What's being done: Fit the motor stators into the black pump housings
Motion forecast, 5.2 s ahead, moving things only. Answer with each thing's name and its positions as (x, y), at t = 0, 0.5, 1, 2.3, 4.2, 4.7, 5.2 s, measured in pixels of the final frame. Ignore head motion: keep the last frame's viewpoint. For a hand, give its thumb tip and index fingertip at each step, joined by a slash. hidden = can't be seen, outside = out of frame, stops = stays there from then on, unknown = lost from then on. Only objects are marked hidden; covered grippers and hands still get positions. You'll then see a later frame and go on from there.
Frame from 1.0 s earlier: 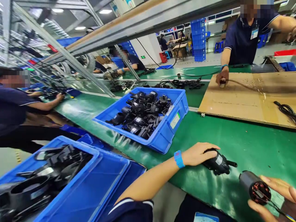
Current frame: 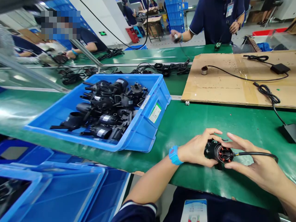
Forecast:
black pump housing: (211, 150) (209, 149) (206, 147) (176, 129) stops
motor stator with cable and control box: (224, 154) (218, 150) (215, 145) (188, 126) hidden hidden hidden
motor stator with cable and control box: (204, 70) (204, 70) (204, 70) (204, 70) (207, 58) (190, 105) (191, 140)
left hand: (218, 164)/(223, 136) (220, 166)/(217, 134) (212, 154)/(219, 139) (256, 176)/(255, 153) (221, 54)/(216, 54) (229, 98)/(219, 79) (209, 150)/(203, 134)
right hand: (229, 162)/(229, 137) (218, 166)/(220, 139) (216, 153)/(214, 143) (268, 148)/(266, 137) unknown

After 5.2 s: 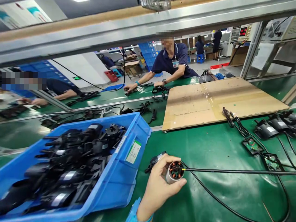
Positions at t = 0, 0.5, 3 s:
motor stator with cable and control box: (175, 172) (187, 209) (219, 203)
left hand: (187, 179)/(181, 163) (212, 217)/(189, 179) outside/(198, 181)

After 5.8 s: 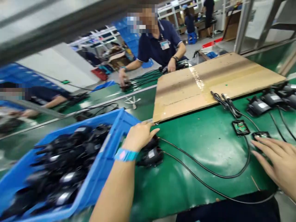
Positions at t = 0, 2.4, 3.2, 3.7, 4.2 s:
black pump housing: (151, 157) (151, 159) (214, 137) (236, 118) (238, 118)
black pump housing: (152, 143) (148, 145) (221, 123) (248, 110) (249, 110)
left hand: (165, 127)/(160, 129) (151, 173)/(145, 138) (201, 141)/(230, 123) (235, 111)/(249, 108) (237, 112)/(250, 108)

